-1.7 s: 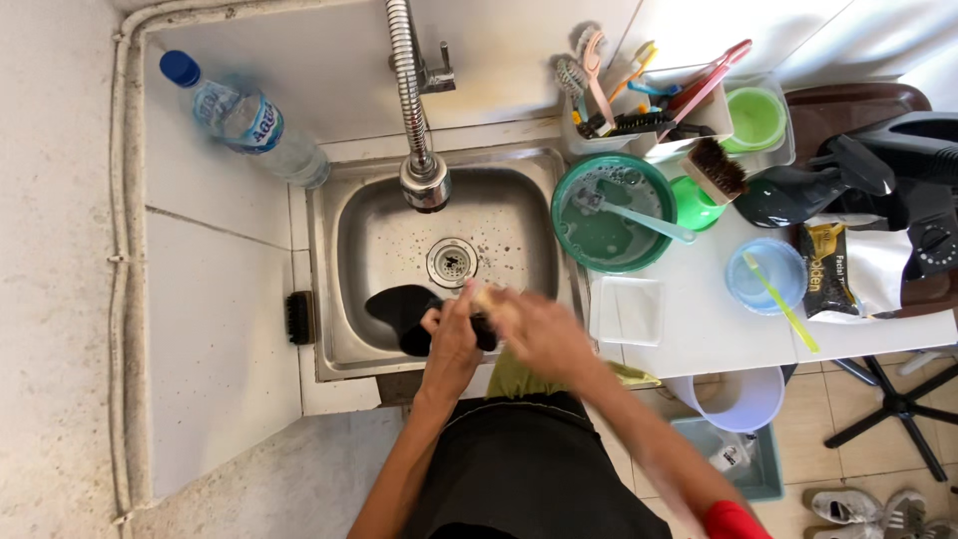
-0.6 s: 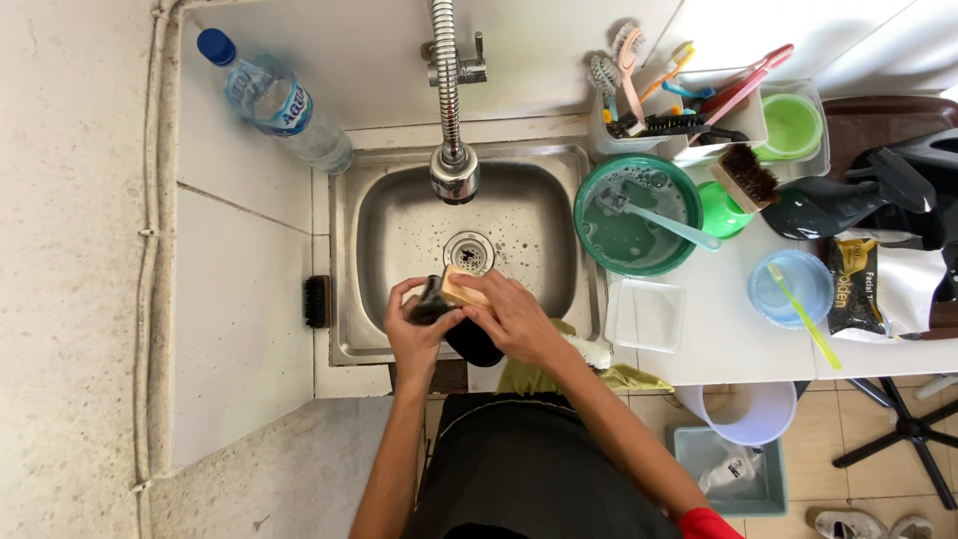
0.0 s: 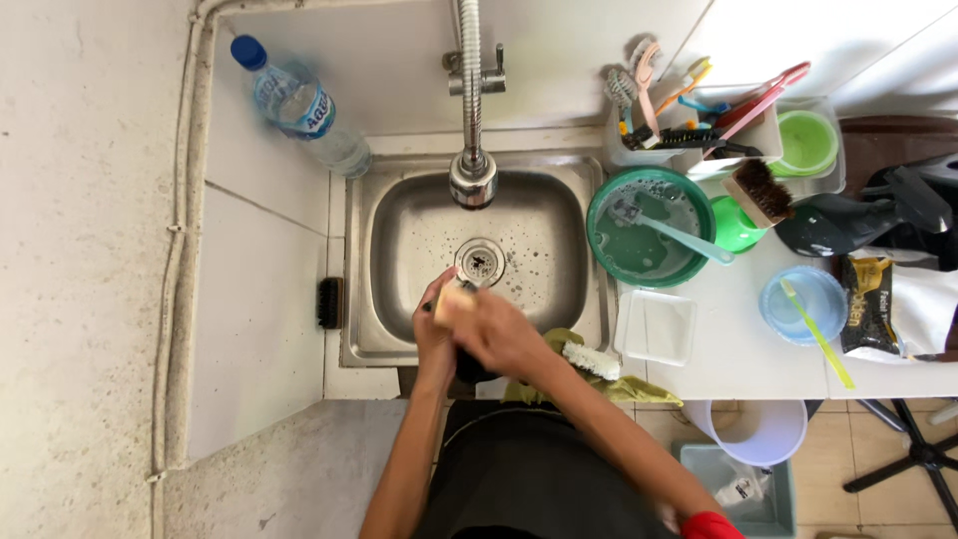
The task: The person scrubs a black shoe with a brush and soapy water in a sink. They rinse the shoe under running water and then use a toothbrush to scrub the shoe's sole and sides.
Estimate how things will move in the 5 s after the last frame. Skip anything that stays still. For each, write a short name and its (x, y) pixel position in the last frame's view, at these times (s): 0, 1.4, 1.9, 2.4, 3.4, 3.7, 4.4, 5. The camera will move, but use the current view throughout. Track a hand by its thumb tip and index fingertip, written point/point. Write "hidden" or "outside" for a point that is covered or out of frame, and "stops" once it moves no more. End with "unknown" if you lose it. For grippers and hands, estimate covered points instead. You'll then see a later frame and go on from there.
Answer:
black shoe: (464, 356) (410, 333) (412, 346) (412, 338) (464, 351) (459, 344) (477, 343) (507, 348)
small wooden scrub brush: (455, 301) (487, 321) (489, 324) (495, 319) (508, 308) (506, 343) (528, 343) (525, 282)
left hand: (452, 293)/(455, 271) (505, 376)/(481, 320) (500, 373)/(492, 337) (488, 370)/(480, 325) (462, 361)/(464, 345) (461, 341)/(460, 335) (468, 352)/(471, 336) (521, 352)/(511, 337)
right hand: (453, 334)/(452, 310) (485, 346)/(488, 336) (487, 337)/(488, 322) (467, 349)/(468, 333) (495, 326)/(510, 300) (501, 360)/(495, 339) (526, 362)/(511, 341) (530, 291)/(514, 266)

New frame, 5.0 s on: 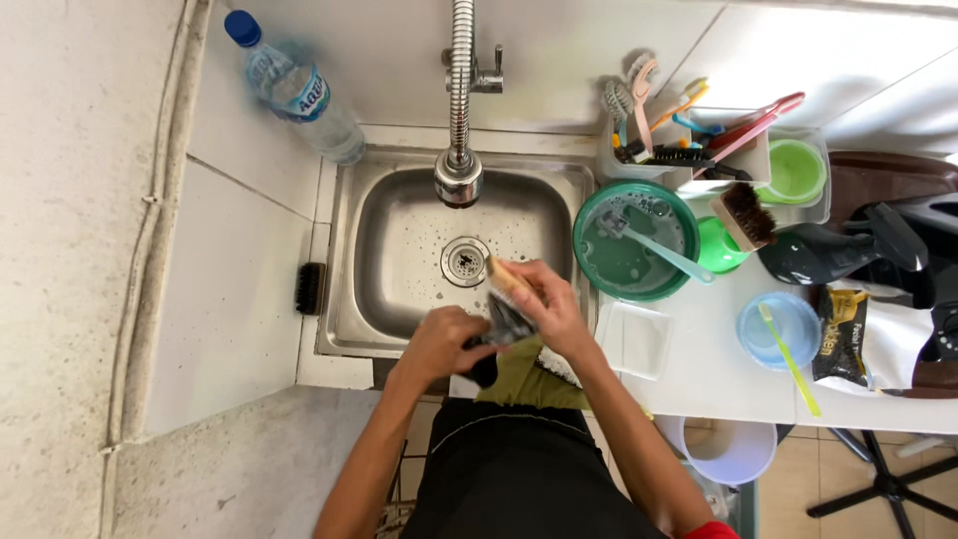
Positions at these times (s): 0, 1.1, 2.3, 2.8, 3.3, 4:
black shoe: (486, 347) (440, 344) (457, 325) (462, 321) (476, 339) (480, 343)
small wooden scrub brush: (507, 283) (509, 290) (482, 299) (493, 290) (506, 301) (526, 326)
left hand: (499, 352)/(491, 336) (405, 270)/(445, 316) (417, 281)/(441, 289) (496, 342)/(461, 295) (511, 370)/(474, 313) (478, 348)/(468, 349)
right hand: (512, 292)/(498, 266) (509, 296)/(509, 261) (481, 302)/(478, 273) (481, 299)/(491, 272) (478, 322)/(505, 288) (510, 347)/(513, 311)

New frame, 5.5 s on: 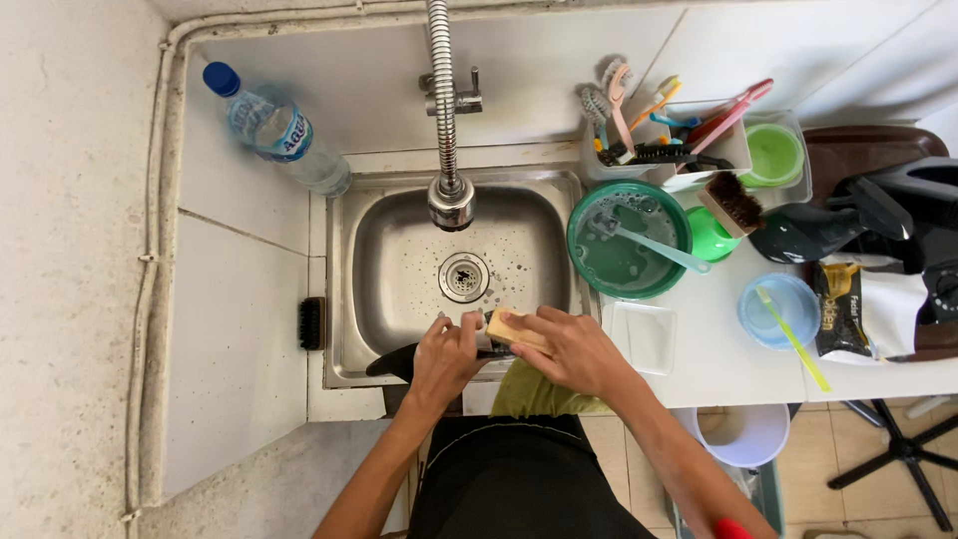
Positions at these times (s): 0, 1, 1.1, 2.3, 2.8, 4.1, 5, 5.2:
black shoe: (416, 358) (428, 346) (428, 346) (468, 363) (465, 353) (458, 363) (500, 309) (496, 311)
small wooden scrub brush: (516, 331) (514, 338) (515, 338) (492, 330) (506, 277) (498, 276) (481, 287) (481, 287)
light blue long-handled brush: (651, 244) (651, 244) (651, 244) (651, 244) (651, 244) (651, 244) (640, 238) (629, 249)
left hand: (493, 351)/(480, 325) (496, 349)/(487, 283) (495, 349)/(487, 284) (504, 358)/(473, 305) (426, 307)/(437, 279) (431, 302)/(460, 326) (465, 282)/(451, 268) (463, 284)/(446, 277)
right hand: (510, 349)/(516, 332) (514, 352)/(510, 335) (516, 355)/(509, 338) (497, 354)/(484, 326) (502, 293)/(509, 259) (491, 289)/(489, 261) (632, 264)/(644, 246) (633, 267)/(640, 258)

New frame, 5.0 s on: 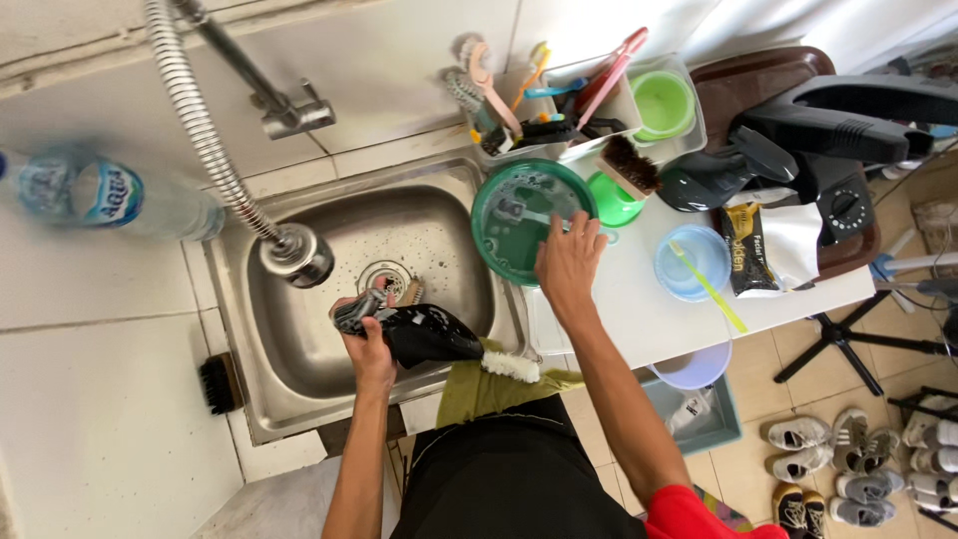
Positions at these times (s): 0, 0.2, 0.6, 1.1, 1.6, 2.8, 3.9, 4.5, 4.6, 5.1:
black shoe: (416, 329) (416, 327) (411, 315) (420, 325) (422, 325) (374, 337) (378, 332) stops
light blue long-handled brush: (548, 220) (541, 232) (527, 262) (414, 354) (387, 378) (407, 334) (406, 351) (369, 353) (368, 345) (409, 315)
left hand: (368, 313)/(355, 297) (374, 310)/(356, 304) (409, 322)/(372, 322) (400, 358)/(370, 335) (400, 365)/(382, 336) (361, 359)/(344, 337) (358, 357)/(337, 338) (362, 353)/(344, 334) stops
right hand: (546, 247)/(554, 227) (548, 250)/(553, 239) (528, 278)/(520, 253) (427, 363)/(421, 349) (420, 387)/(411, 375) (423, 367)/(430, 328) (439, 375)/(434, 346) (406, 373)/(396, 348) (408, 368)/(397, 342) (433, 329)/(433, 312)

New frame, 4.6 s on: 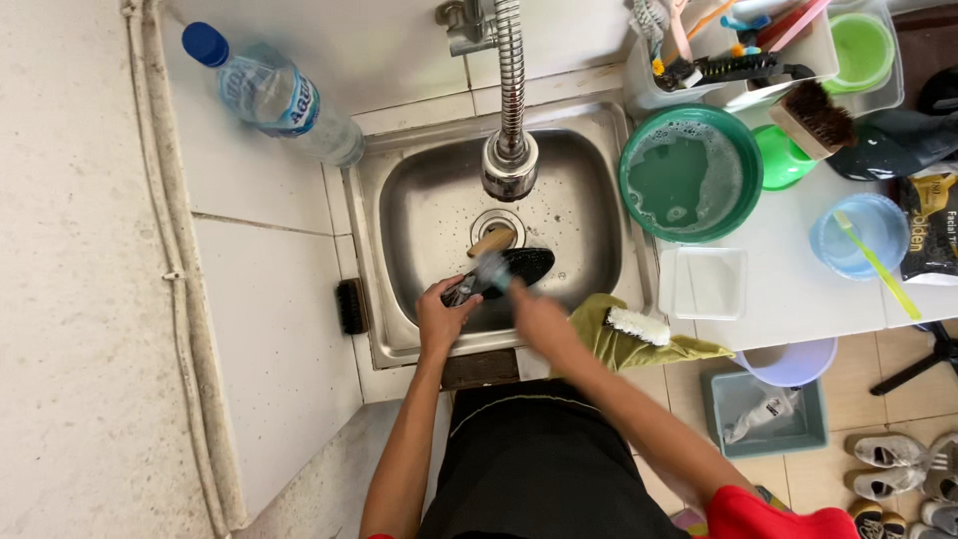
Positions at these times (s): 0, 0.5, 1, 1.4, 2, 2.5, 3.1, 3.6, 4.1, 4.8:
light blue long-handled brush: (504, 283) (553, 256) (509, 282) (520, 293) (527, 275) (535, 293) (535, 297) (529, 271) (561, 262) (511, 277)
right hand: (524, 316)/(512, 289) (557, 279)/(554, 262) (522, 310)/(515, 289) (539, 313)/(532, 290) (537, 308)/(529, 284) (551, 323)/(538, 298) (554, 340)/(544, 306) (536, 298)/(535, 275) (571, 277)/(567, 265) (528, 312)/(521, 289)

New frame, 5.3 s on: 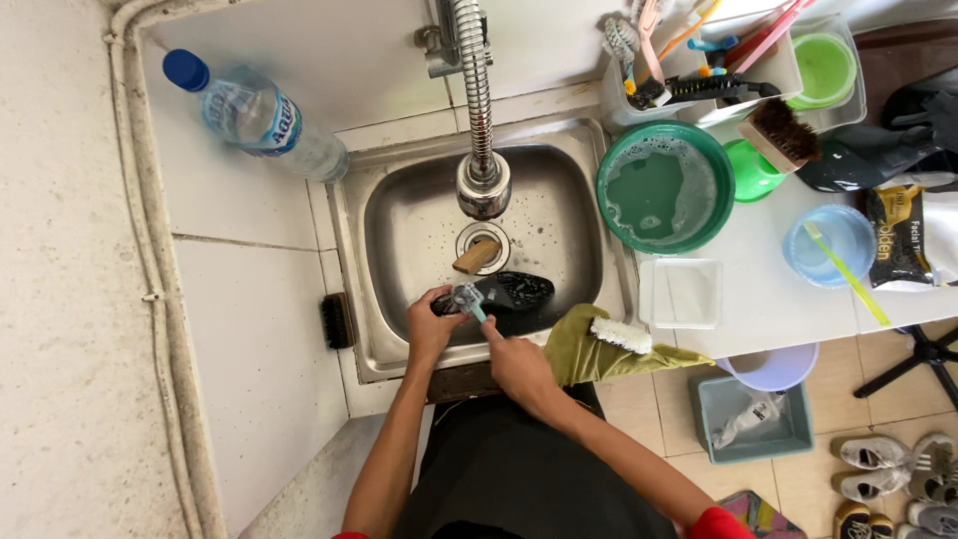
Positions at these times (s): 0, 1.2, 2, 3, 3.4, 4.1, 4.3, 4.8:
black shoe: (497, 293) (505, 304) (503, 307) (458, 312) (468, 307) (499, 323) (494, 320) (489, 313)
light blue long-handled brush: (479, 313) (518, 320) (529, 304) (544, 308) (559, 309) (567, 269) (535, 272) (517, 279)
left hand: (472, 312)/(452, 284) (486, 327)/(475, 302) (493, 304)/(494, 283) (494, 314)/(500, 317) (489, 320)/(498, 320) (502, 342)/(506, 343) (486, 327)/(492, 333) (496, 325)/(483, 310)
right hand: (499, 352)/(487, 324) (532, 344)/(529, 321) (550, 330)/(535, 314) (570, 329)/(553, 315) (577, 326)/(564, 310) (578, 291)/(572, 274) (545, 303)/(541, 277) (488, 288)/(498, 300)

